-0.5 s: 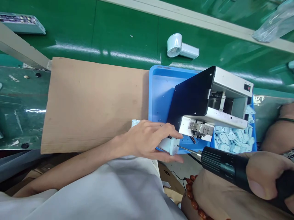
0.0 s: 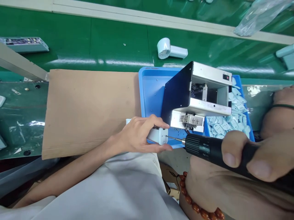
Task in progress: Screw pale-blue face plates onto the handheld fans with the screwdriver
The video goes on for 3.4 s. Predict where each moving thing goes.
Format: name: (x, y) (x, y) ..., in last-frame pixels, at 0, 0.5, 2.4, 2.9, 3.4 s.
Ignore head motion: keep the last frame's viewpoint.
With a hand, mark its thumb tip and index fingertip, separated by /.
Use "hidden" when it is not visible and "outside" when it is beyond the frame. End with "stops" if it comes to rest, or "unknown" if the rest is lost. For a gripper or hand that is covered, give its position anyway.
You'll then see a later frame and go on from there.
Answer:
pale-blue handheld fan: (154, 134) (154, 133) (134, 40) stops
pale-blue handheld fan: (24, 45) (24, 45) (59, 43) (63, 45) (141, 146)
black electric screwdriver: hidden (276, 181) (291, 178) stops
pale-blue face plate: hidden hidden (213, 169) (187, 194) (160, 157)
left hand: (174, 153)/(166, 129) (168, 149)/(162, 124) (79, 31)/(72, 20) (86, 24)/(72, 6) (159, 178)/(154, 142)

